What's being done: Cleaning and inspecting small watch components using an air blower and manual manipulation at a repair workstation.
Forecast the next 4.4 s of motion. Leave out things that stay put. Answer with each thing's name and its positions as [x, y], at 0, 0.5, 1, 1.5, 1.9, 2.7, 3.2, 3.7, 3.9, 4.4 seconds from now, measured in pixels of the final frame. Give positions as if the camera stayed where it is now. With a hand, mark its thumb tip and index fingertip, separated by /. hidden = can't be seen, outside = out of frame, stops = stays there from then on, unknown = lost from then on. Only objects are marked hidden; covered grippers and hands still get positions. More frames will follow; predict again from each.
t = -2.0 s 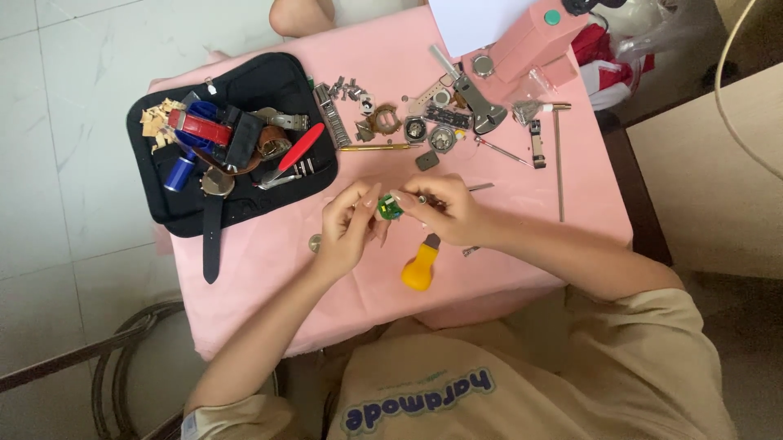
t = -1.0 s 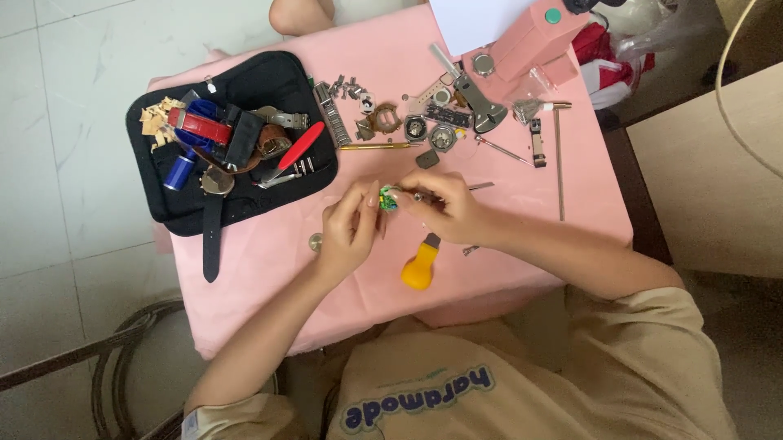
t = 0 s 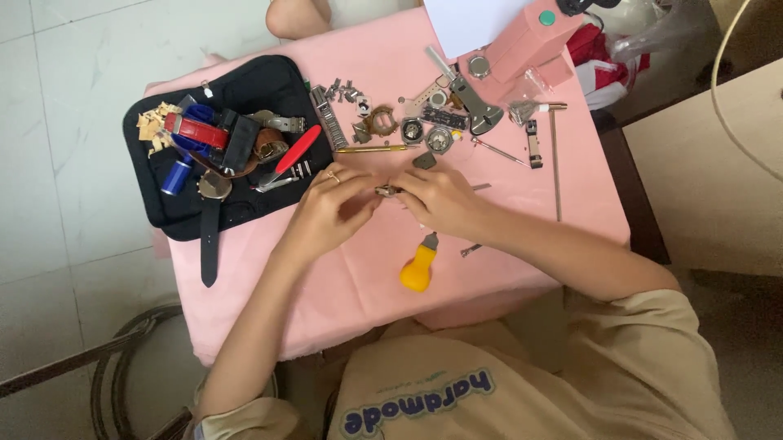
pointed metal tweezers: [477, 187] [477, 187] [477, 187] [477, 187] [477, 187] [477, 187] [477, 187] [437, 202] [439, 204] [443, 193]
small metal precision screwdriver: [403, 192] [406, 187] [410, 181] [413, 176] [415, 172] hidden hidden hidden hidden hidden
left hand: [377, 203]/[385, 184] [379, 195]/[385, 180] [385, 192]/[388, 172] [392, 200]/[388, 164] [394, 198]/[393, 175] stops
right hand: [398, 189]/[391, 183] [398, 188]/[394, 177] [398, 189]/[399, 174] [404, 191]/[399, 166] [406, 189]/[400, 162] [411, 158]/[416, 154] [428, 193]/[429, 183] [433, 214]/[435, 200] [430, 214]/[432, 200] [415, 202]/[415, 191]

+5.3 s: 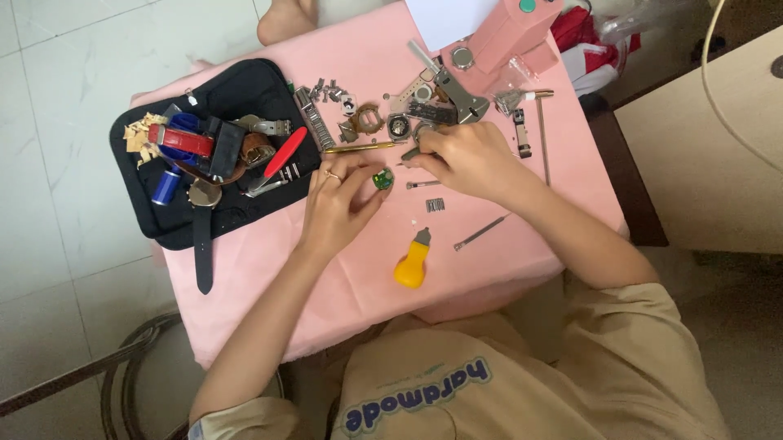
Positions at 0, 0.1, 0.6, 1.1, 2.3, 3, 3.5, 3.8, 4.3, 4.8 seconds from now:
pointed metal tweezers: [416, 161] [416, 162] [414, 162] [428, 147] [418, 150] [416, 149] [414, 149] [404, 164] stops
right hand: [417, 162]/[432, 156] [417, 160]/[435, 155] [417, 161]/[433, 157] [434, 152]/[448, 148] [427, 154]/[442, 150] [422, 156]/[437, 151] [416, 156]/[434, 152] [407, 162]/[426, 158] stops

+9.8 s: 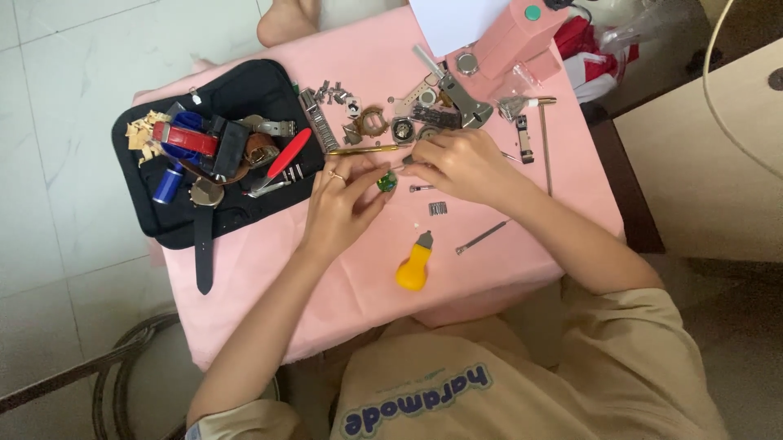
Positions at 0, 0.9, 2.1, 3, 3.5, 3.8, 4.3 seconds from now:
pointed metal tweezers: [405, 167] [388, 226] [406, 224] stops
right hand: [406, 169]/[423, 162] [383, 234]/[393, 217] [410, 214]/[421, 206] [409, 206]/[421, 196] [407, 202]/[417, 194] [413, 200]/[422, 186] [411, 195]/[419, 184]

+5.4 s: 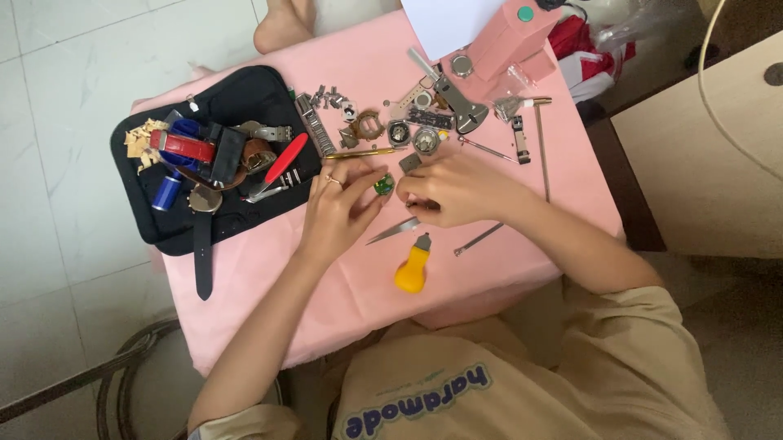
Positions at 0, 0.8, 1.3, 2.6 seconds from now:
right hand: [413, 213]/[418, 200] [410, 209]/[413, 201] [411, 209]/[414, 201] [418, 229]/[416, 218]

